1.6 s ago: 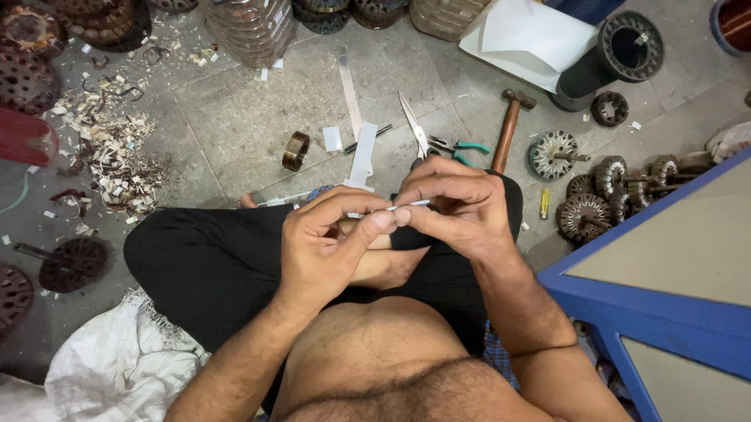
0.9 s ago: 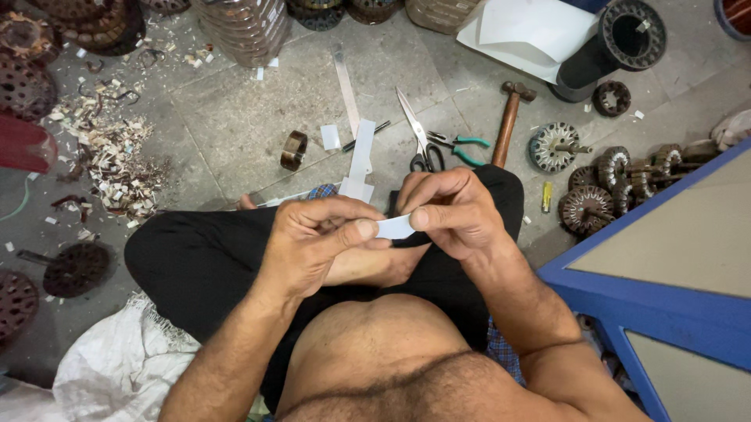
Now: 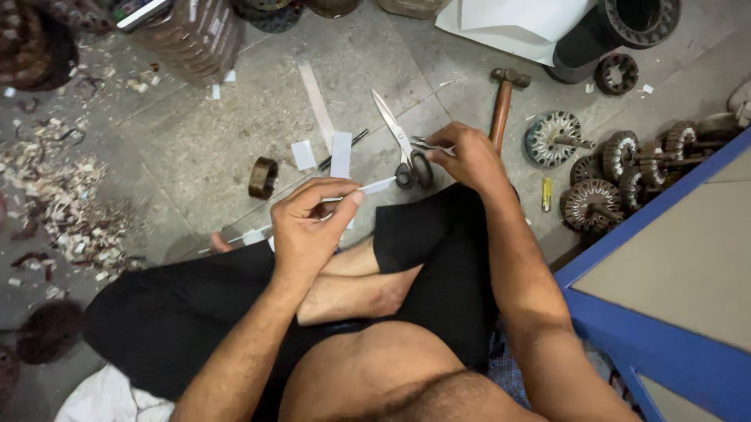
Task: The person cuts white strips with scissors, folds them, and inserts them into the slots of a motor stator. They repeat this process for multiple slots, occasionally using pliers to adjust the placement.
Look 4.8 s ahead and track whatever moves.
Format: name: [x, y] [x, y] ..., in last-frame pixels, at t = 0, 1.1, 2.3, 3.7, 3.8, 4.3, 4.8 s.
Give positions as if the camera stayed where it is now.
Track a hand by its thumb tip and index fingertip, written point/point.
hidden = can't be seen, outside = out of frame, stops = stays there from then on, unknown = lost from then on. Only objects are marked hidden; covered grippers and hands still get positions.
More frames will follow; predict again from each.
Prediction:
small white insulation strip: [368, 189] [391, 88] [393, 90] [393, 86] [391, 89] [392, 89] [345, 147]
teal-handled pliers: [439, 147] [422, 100] [421, 94] [419, 88] [417, 97] [411, 125] [436, 133]
left hand: [355, 196]/[354, 188] [383, 115]/[393, 99] [388, 116]/[394, 108] [385, 100]/[389, 101] [385, 98]/[390, 99] [373, 98]/[392, 92] [354, 153]/[357, 137]
right hand: [429, 157]/[431, 140] [418, 112]/[414, 93] [422, 97]/[416, 88] [419, 87]/[418, 79] [418, 96]/[414, 86] [402, 121]/[406, 112] [390, 105]/[391, 98]

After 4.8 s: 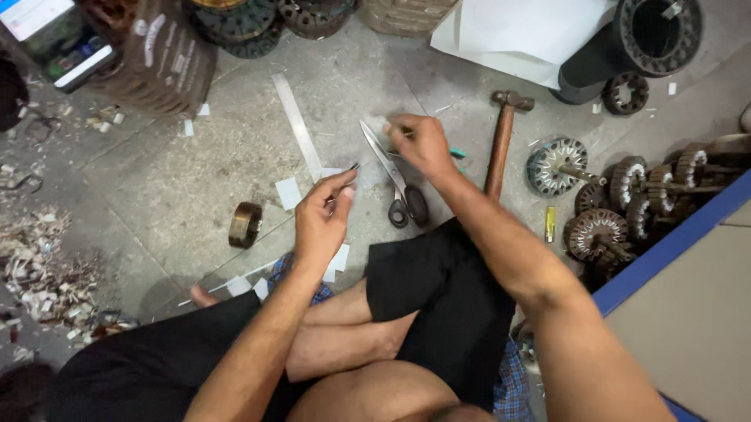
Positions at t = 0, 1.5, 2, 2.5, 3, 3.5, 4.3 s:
small white insulation strip: [340, 184] [239, 220] [316, 308] [336, 388] [367, 417] stops
left hand: [350, 190]/[354, 173] [202, 244]/[178, 209] [301, 325]/[301, 318] [335, 387]/[332, 376] [361, 406]/[364, 390] [357, 409]/[366, 396] outside/[361, 408]
right hand: [389, 129]/[391, 120] [272, 219]/[277, 214] [339, 304]/[336, 276] [357, 398]/[348, 371] [384, 417]/[369, 413] [386, 416]/[383, 410] [388, 395]/[382, 387]

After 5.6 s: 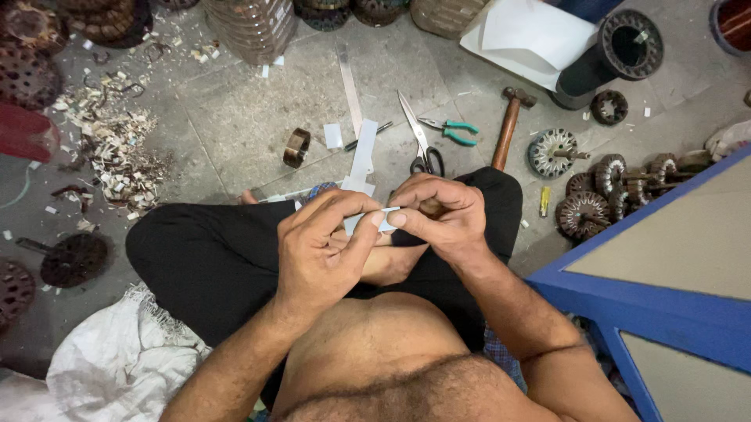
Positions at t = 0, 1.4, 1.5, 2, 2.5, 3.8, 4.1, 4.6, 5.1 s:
small white insulation strip: [375, 222] [405, 212] [405, 211] [408, 217] [417, 210] [428, 216] [428, 211] [433, 215] [429, 207]
left hand: [377, 216]/[374, 207] [393, 223]/[393, 205] [394, 223]/[395, 205] stops
right hand: [393, 216]/[394, 205] [410, 214]/[412, 199] [412, 214]/[413, 199] [407, 217]/[413, 206] [414, 214]/[418, 202] [411, 219]/[416, 205] [417, 213]/[423, 202] [413, 220]/[418, 207] [412, 212]/[416, 201]

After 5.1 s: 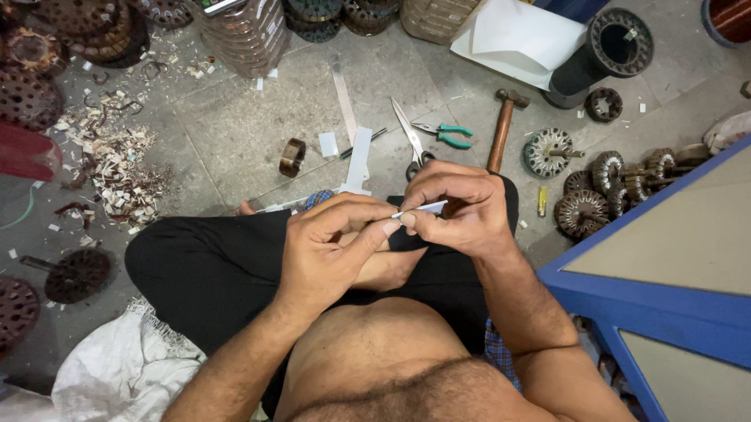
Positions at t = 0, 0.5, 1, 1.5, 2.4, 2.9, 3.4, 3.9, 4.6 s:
small white insulation strip: [420, 211] [399, 210] [400, 215] [395, 237] [406, 176] [411, 91] stops
teal-handled pliers: [444, 134] [444, 134] [444, 134] [444, 134] [444, 134] [433, 130] [434, 101] [429, 98] [432, 89]
left hand: [391, 225]/[392, 212] [381, 214]/[380, 208] [383, 227]/[385, 211] [383, 233]/[388, 225] [390, 177]/[392, 170] [415, 109]/[417, 105] [401, 111]/[410, 102] [404, 108]/[409, 106] [408, 105]/[408, 104]
right hand: [404, 216]/[407, 206] [395, 215]/[396, 205] [410, 217]/[411, 204] [411, 226]/[405, 221] [428, 173]/[427, 166] [435, 148]/[434, 130] [432, 118]/[429, 98] [427, 106]/[425, 99] [429, 98]/[428, 89]

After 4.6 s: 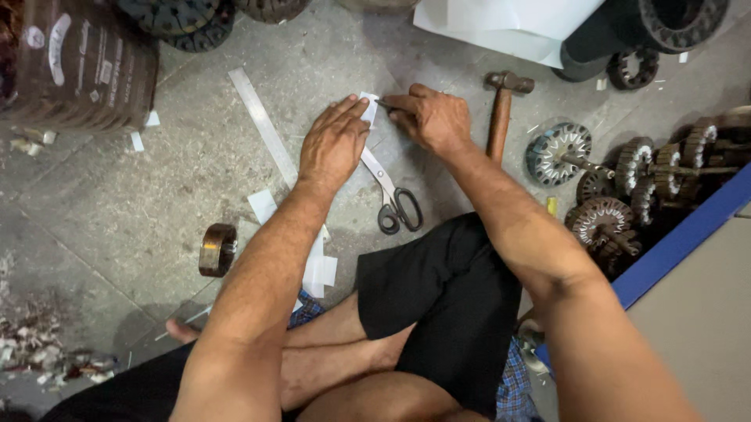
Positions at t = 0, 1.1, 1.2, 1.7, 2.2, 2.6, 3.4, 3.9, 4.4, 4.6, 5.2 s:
small white insulation strip: [368, 109] [368, 120] [370, 120] [363, 135] [337, 251] [370, 324] [388, 350] [384, 341] [381, 333] [362, 323] [297, 331]
teal-handled pliers: [393, 107] [401, 96] [401, 98] [434, 101] stops
black-handled scissors: [386, 183] [386, 183] [386, 183] [385, 186] [371, 205] [427, 343] [406, 355] [404, 344] [402, 327] [396, 311] [383, 167]
left hand: [367, 130]/[367, 126] [356, 134]/[364, 118] [363, 130]/[371, 103] [366, 125]/[364, 113] [325, 264]/[320, 239] [357, 336]/[351, 311] [376, 360]/[369, 338] [373, 352]/[368, 329] [371, 345]/[366, 322] [364, 328]/[357, 305] [292, 336]/[290, 326]
right hand: [393, 115]/[390, 99] [400, 103]/[400, 90] [400, 108]/[401, 93] [400, 205]/[410, 189] [382, 227]/[377, 184] [440, 420]/[409, 305] outside/[405, 327] outside/[404, 330] [401, 417]/[405, 326] [394, 397]/[400, 312] [380, 221]/[384, 168]

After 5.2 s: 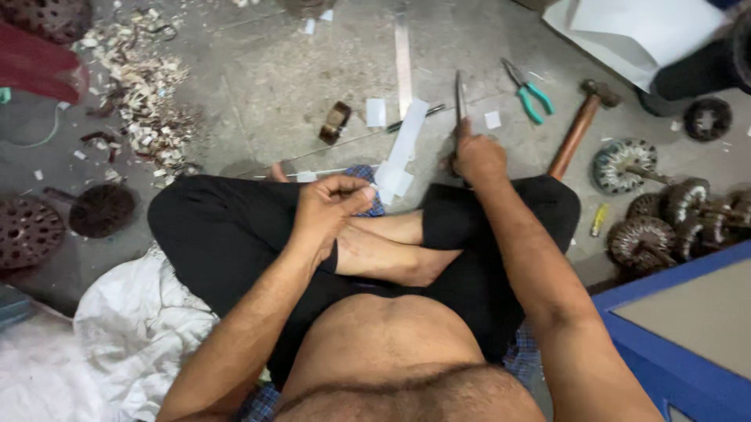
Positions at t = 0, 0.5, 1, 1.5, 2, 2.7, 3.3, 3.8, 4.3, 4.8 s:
small white insulation strip: [372, 188] [377, 182] [351, 180] [338, 123] [327, 121] [325, 123] [322, 124] [323, 124] [321, 127] hidden
small brass-colored motor stator: [334, 122] [334, 122] [334, 122] [317, 113] [310, 111] [313, 112] [310, 110] [310, 110] [309, 109] [322, 115]
left hand: [368, 189]/[367, 184] [369, 181]/[369, 175] [346, 173]/[339, 171] [321, 136]/[306, 114] [312, 122]/[299, 105] [313, 123]/[296, 96] [312, 119]/[297, 95] [310, 115]/[295, 96] [308, 112]/[296, 97] [333, 122]/[315, 99]
right hand: [446, 161]/[468, 117] [389, 179]/[388, 173] [353, 196]/[346, 168] [336, 130]/[339, 118] [330, 126]/[332, 121] [328, 128]/[330, 119] [333, 128]/[337, 131] [333, 128]/[331, 121] [328, 131]/[325, 125] [336, 140]/[332, 130]

